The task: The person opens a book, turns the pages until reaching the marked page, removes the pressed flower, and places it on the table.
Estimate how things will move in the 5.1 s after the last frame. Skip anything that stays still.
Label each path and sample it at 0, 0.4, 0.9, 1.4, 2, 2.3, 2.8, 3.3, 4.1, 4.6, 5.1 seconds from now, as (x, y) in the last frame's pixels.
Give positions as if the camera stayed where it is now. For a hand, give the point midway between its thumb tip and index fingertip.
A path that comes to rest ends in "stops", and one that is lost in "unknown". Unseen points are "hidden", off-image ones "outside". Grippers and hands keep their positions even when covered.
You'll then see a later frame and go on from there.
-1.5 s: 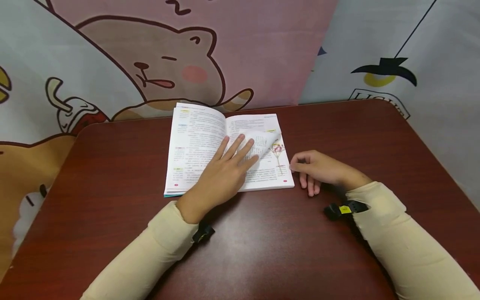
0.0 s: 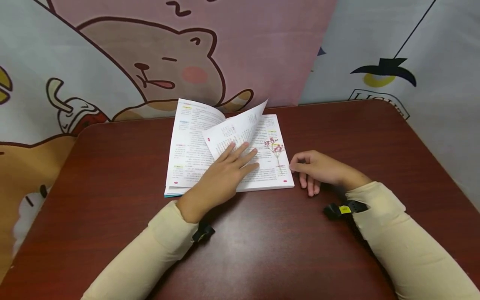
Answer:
pink pressed flower sprig: (276, 152) (276, 152) (276, 152) (276, 152) (276, 152) (276, 152) (276, 152) (276, 152) (277, 153) (280, 153) (288, 152)
right hand: (295, 171) (296, 171) (297, 172) (297, 172) (297, 172) (296, 166) (293, 151) (289, 151) (289, 154) (293, 153) (301, 150)

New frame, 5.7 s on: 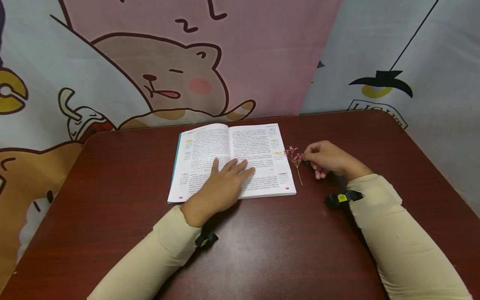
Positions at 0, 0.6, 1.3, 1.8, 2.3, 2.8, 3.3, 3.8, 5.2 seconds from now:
paperback book with teal and white cover: (230, 162) (230, 162) (230, 162) (230, 162) (230, 162) (230, 162) (230, 162) (231, 159) (243, 156)
right hand: (309, 159) (312, 159) (313, 159) (307, 158) (296, 171) (295, 176) stops

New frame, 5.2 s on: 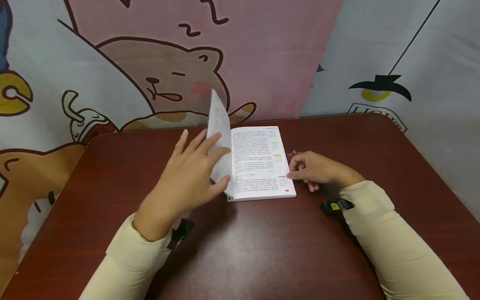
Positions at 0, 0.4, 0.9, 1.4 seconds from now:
paperback book with teal and white cover: (244, 157) (253, 159) (259, 155) (260, 158)
left hand: (233, 164) (248, 150) (262, 162) (265, 177)

